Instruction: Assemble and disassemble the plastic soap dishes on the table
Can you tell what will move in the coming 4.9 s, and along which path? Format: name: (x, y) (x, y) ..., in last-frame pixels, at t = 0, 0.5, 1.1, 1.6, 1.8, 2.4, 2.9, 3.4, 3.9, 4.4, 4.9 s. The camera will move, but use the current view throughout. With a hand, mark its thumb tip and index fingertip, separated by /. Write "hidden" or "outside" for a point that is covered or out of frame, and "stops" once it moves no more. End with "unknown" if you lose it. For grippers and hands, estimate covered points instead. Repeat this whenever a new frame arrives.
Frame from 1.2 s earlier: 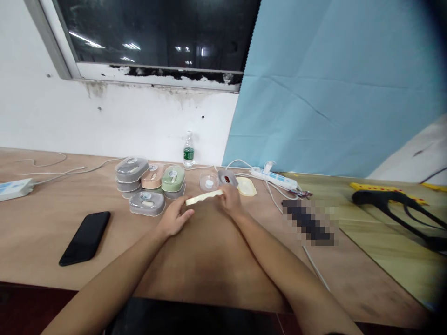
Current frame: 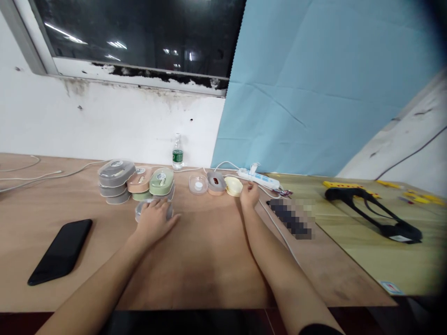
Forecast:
clear soap dish lid: (148, 208) (175, 211) (184, 212) (184, 212) (184, 211) (184, 211) (185, 211) (183, 209) (182, 201) (179, 197) (194, 180)
grey slotted soap dish body: (148, 213) (176, 215) (185, 216) stops
left hand: (179, 215)/(173, 207) (179, 217)/(177, 200) (186, 224)/(182, 206) (186, 225)/(184, 206) (185, 225)/(184, 207) (185, 229)/(182, 204) (183, 230)/(182, 202) (183, 225)/(180, 200) (181, 216)/(176, 197) (166, 198)/(165, 196) (177, 208)/(174, 195)

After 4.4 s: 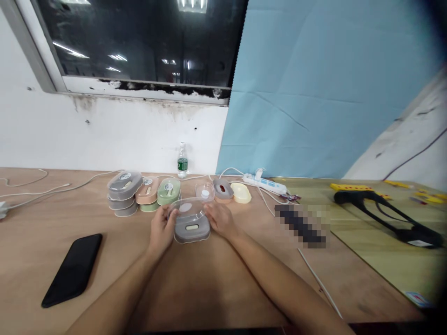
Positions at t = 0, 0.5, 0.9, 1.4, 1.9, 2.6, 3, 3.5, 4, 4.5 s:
clear soap dish lid: (188, 208) (201, 190) (205, 190) stops
grey slotted soap dish body: (192, 228) (193, 227) (194, 228) (195, 227) (196, 228) (193, 217) (199, 215) (186, 210) (226, 177) (225, 185)
left hand: (176, 210)/(174, 207) (187, 220)/(182, 206) (194, 226)/(189, 214) (194, 228)/(191, 215) (195, 246)/(191, 215) (192, 227)/(184, 210) (188, 227)/(187, 212) (172, 209)/(173, 206) (184, 220)/(183, 209) (187, 222)/(188, 214)
right hand: (207, 215)/(202, 206) (209, 205)/(207, 202) (205, 199)/(202, 195) (206, 201)/(200, 194) (211, 203)/(207, 196) (209, 215)/(204, 203) (215, 212)/(210, 201) (210, 214)/(202, 207) (231, 196)/(229, 191) (234, 194)/(230, 190)

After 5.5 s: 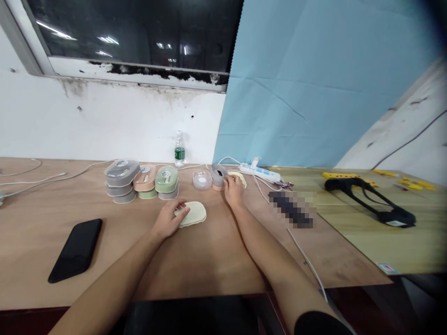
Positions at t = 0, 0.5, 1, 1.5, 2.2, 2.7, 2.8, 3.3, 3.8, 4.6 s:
cream soap dish tray: (191, 213) (191, 213) (191, 213) (191, 213) (191, 213) (191, 205) (187, 199) (190, 202) (250, 165) (238, 175)
left hand: (187, 208)/(187, 202) (188, 209)/(188, 203) (188, 209)/(188, 204) (188, 209)/(188, 204) (191, 215)/(186, 202) (189, 213)/(184, 197) (184, 206)/(180, 195) (188, 213)/(185, 199) (185, 208)/(181, 194) (186, 209)/(183, 198)
right hand: (225, 181)/(224, 176) (225, 181)/(224, 180) (226, 182)/(224, 179) (227, 182)/(224, 179) (230, 183)/(228, 172) (217, 189)/(217, 176) (211, 193)/(208, 182) (207, 198)/(200, 192) (251, 178)/(253, 177) (243, 182)/(248, 178)

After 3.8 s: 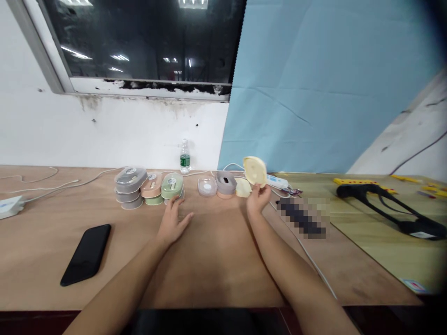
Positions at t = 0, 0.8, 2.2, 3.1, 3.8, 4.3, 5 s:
cream soap dish tray: (255, 171) (243, 181) (242, 183) stops
clear soap dish lid: (172, 182) (172, 182) (172, 182) (172, 183) (175, 185) (197, 201) (198, 207)
green slotted soap dish body: (172, 187) (172, 187) (172, 187) (172, 188) (176, 191) (197, 206) (197, 214)
left hand: (190, 214)/(186, 200) (191, 215)/(188, 204) (191, 216)/(189, 206) (178, 205)/(175, 187) (177, 202)/(173, 188) (192, 216)/(190, 199) (198, 232)/(195, 202)
right hand: (256, 184)/(258, 183) (248, 188)/(254, 184) (242, 194)/(242, 190) (240, 191)/(242, 187) (240, 191)/(242, 187) (242, 187)/(241, 183) (207, 208)/(205, 198)

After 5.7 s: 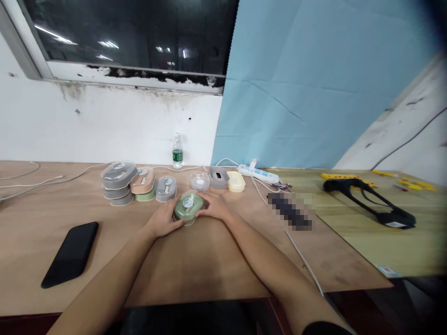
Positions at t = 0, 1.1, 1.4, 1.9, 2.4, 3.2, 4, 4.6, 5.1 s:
clear soap dish lid: (189, 203) (188, 190) (191, 190) (197, 179) stops
green slotted soap dish body: (188, 208) (188, 209) (188, 211) (192, 207) (192, 206) (190, 206) (183, 196) (177, 191) (182, 195)
cream soap dish tray: hidden hidden hidden hidden hidden hidden (190, 199) (221, 172) (243, 171)
left hand: (185, 220)/(182, 195) (191, 210)/(179, 186) (194, 216)/(185, 190) (195, 221)/(192, 199) (195, 222)/(193, 203) (193, 221)/(188, 202) (181, 202)/(181, 197) (176, 199)/(176, 194) (182, 204)/(181, 198)
right hand: (196, 216)/(195, 193) (187, 219)/(187, 201) (189, 212)/(187, 205) (203, 192)/(197, 189) (200, 187)/(197, 185) (201, 189)/(198, 184) (201, 192)/(198, 191) (229, 178)/(232, 174) (248, 184)/(252, 179)

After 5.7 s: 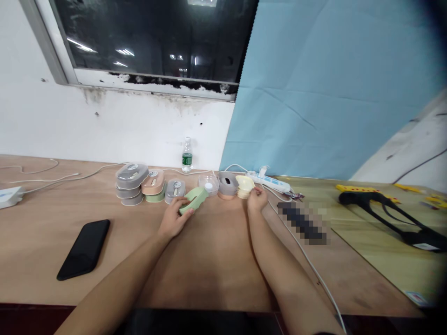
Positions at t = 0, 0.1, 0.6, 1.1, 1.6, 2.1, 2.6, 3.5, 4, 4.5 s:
green slotted soap dish body: (193, 200) (194, 201) (194, 201) (189, 193) (198, 181) (233, 168) (228, 177) stops
grey soap dish with clear lid: (175, 191) (175, 191) (175, 191) (175, 191) (175, 191) (175, 191) (175, 191) (175, 192) (186, 202) (188, 205)
left hand: (191, 209)/(191, 203) (192, 210)/(191, 204) (191, 210)/(191, 204) (184, 209)/(189, 197) (190, 208)/(188, 192) (185, 205)/(186, 199) (185, 205)/(186, 199) (182, 207)/(179, 194) (192, 215)/(197, 202) (189, 211)/(177, 190)
right hand: (254, 190)/(255, 188) (254, 190)/(254, 188) (257, 188)/(257, 186) (195, 214)/(194, 206) (207, 201)/(201, 197) (234, 186)/(235, 180) (229, 185)/(234, 181) (229, 186)/(230, 181) (200, 203)/(197, 197) (194, 210)/(194, 198)

